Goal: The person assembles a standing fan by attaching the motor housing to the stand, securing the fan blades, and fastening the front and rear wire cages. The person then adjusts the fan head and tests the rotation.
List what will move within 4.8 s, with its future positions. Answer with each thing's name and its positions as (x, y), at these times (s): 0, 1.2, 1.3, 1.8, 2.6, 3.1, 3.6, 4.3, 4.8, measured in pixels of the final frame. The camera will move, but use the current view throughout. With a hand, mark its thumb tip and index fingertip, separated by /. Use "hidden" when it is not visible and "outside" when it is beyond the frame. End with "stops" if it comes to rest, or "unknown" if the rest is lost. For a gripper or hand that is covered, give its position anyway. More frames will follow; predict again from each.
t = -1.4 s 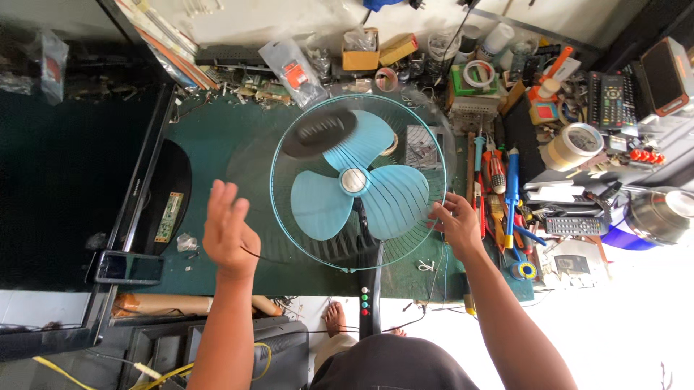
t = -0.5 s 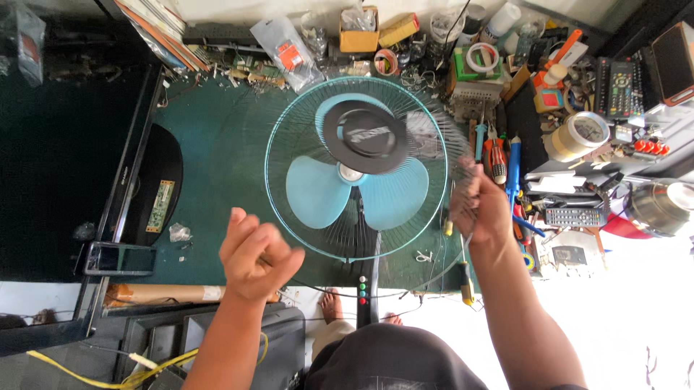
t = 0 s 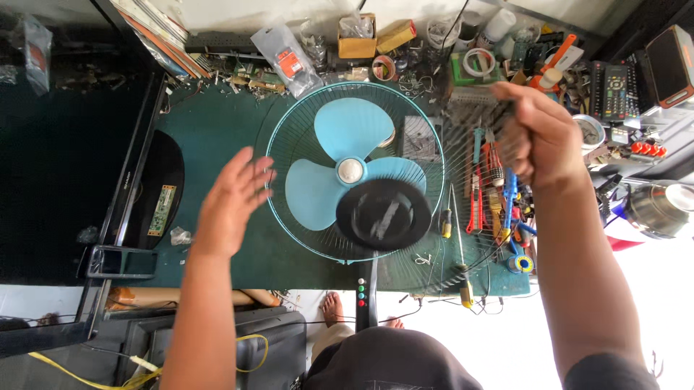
black wire front fan grille with round badge: (388, 206) (530, 113) (539, 108) (562, 114) (583, 181) (576, 181) (431, 161) (370, 169) (368, 169)
left hand: (234, 183)/(250, 152) (270, 177)/(261, 184) (282, 205)/(278, 197) (279, 202)/(271, 193) (332, 92)/(341, 86) (329, 92)/(335, 83) (288, 141)/(281, 124) (275, 189)/(278, 168) (273, 189)/(276, 173)
right hand: (517, 99)/(493, 92) (561, 177)/(532, 164) (576, 189)/(546, 173) (627, 196)/(604, 189) (648, 258)/(635, 245) (632, 242)/(613, 237) (516, 179)/(515, 184) (450, 153)/(458, 165) (446, 147)/(450, 151)

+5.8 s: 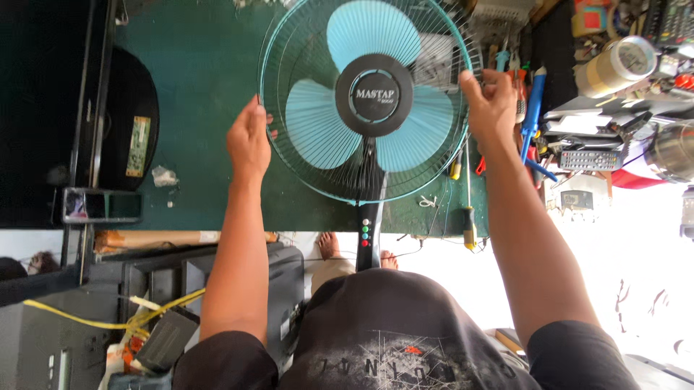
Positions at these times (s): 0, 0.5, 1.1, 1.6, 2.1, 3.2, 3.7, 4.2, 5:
left hand: (259, 111)/(258, 99) (262, 109)/(261, 103) (269, 109)/(264, 98) (267, 103)/(269, 101) (287, 172)/(289, 163) (302, 177)/(300, 176) (291, 175)/(295, 176) (287, 168)/(289, 166) (276, 153)/(282, 155)
right hand: (467, 73)/(482, 73) (459, 80)/(475, 78) (454, 92)/(479, 82) (453, 94)/(478, 83) (452, 91)/(475, 81) (454, 95)/(471, 80) (445, 102)/(474, 83) (444, 104)/(474, 85) (445, 108)/(474, 90)

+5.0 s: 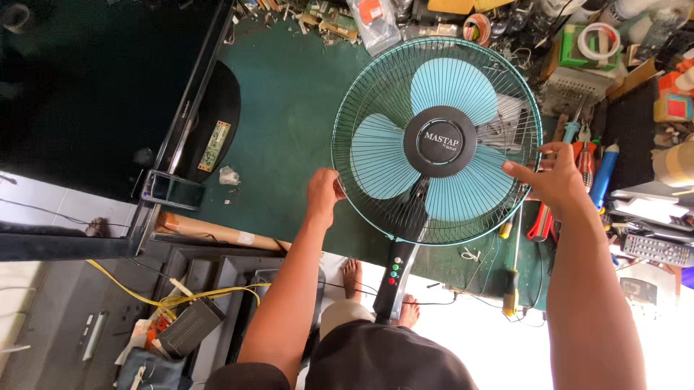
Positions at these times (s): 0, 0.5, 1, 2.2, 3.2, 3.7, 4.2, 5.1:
left hand: (333, 174)/(338, 177) (331, 168)/(340, 175) (331, 149)/(334, 154) (333, 121)/(337, 123) (324, 140)/(333, 130) (327, 145)/(333, 132) (323, 147)/(336, 131) (328, 151)/(325, 135)

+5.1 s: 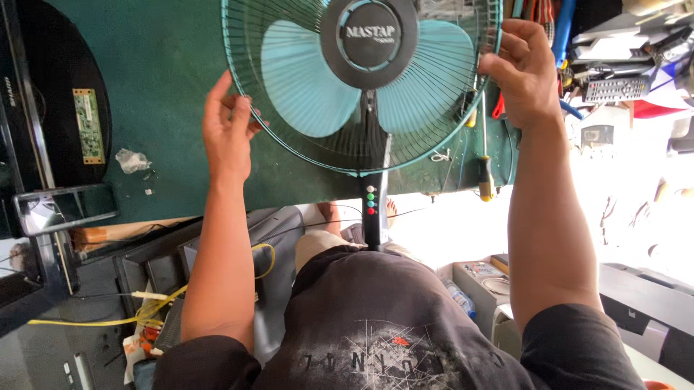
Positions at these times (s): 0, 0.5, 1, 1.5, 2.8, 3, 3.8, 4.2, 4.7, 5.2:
black wire front fan grille with round badge: (368, 38) (367, 43) (376, 41) (366, 41) (377, 43) (376, 44) (371, 44) (374, 39) (375, 37) (386, 42)
left hand: (245, 100)/(231, 77) (244, 105)/(253, 113) (286, 160)/(283, 148) (311, 171)/(279, 150) (315, 164)/(311, 166) (300, 162)/(305, 160) (261, 130)/(264, 139) (265, 128)/(266, 126) (258, 123)/(259, 120) (257, 106)/(258, 101)
right hand: (480, 60)/(503, 29) (477, 78)/(513, 44) (466, 92)/(500, 60) (470, 97)/(488, 67) (478, 88)/(497, 72) (476, 87)/(496, 72) (473, 88)/(493, 70) (476, 77)/(526, 45) (271, 112)/(248, 74) (279, 119)/(262, 76)

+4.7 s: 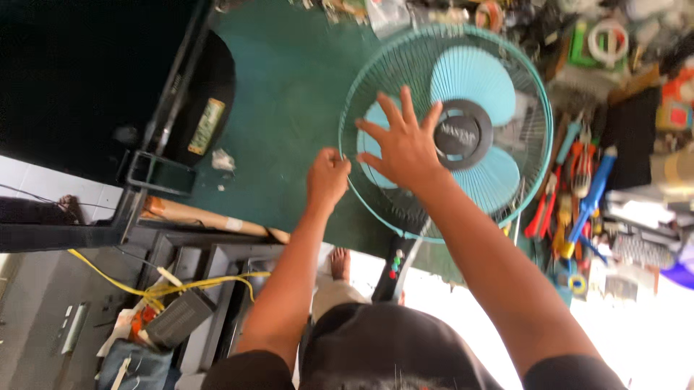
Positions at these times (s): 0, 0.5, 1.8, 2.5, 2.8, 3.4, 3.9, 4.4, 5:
black wire front fan grille with round badge: (455, 134) (460, 141) (461, 145) (453, 146) stops
teal fan cage rim ring: (446, 133) (451, 136) (454, 140) (449, 144) stops
left hand: (344, 162)/(344, 161) (346, 151)/(347, 149) (348, 116)/(349, 118) (354, 93)/(356, 97) (361, 77)/(359, 86) (372, 70)/(371, 72) (377, 63)/(377, 68) (381, 62)/(377, 69) (382, 58)/(377, 66)

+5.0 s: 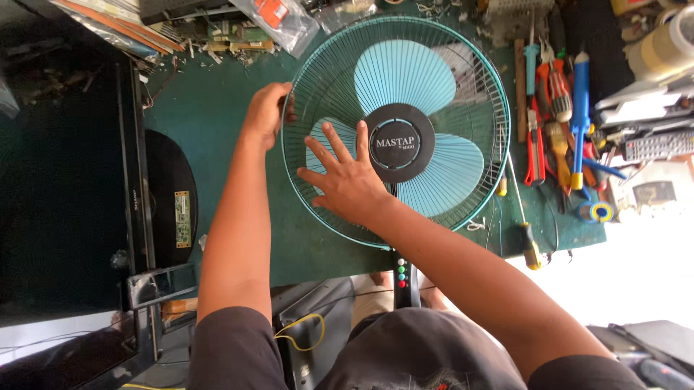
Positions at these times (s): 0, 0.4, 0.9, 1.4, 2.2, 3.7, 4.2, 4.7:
long screwdriver with yellow and black handle: (525, 222) (525, 222) (525, 222) (525, 222) (525, 222) (537, 239) (499, 258) (500, 254)
left hand: (290, 84)/(290, 92) (301, 71)/(301, 74) (310, 59)/(310, 66) (321, 52)/(316, 64) (308, 47)/(300, 62) (378, 215)/(362, 215) stops
right hand: (318, 204)/(301, 172) (316, 205)/(299, 175) (314, 206)/(298, 175) (314, 202)/(299, 172) (314, 200)/(296, 168) (541, 256)/(535, 245) (507, 262)/(501, 258) (506, 255)/(500, 253)

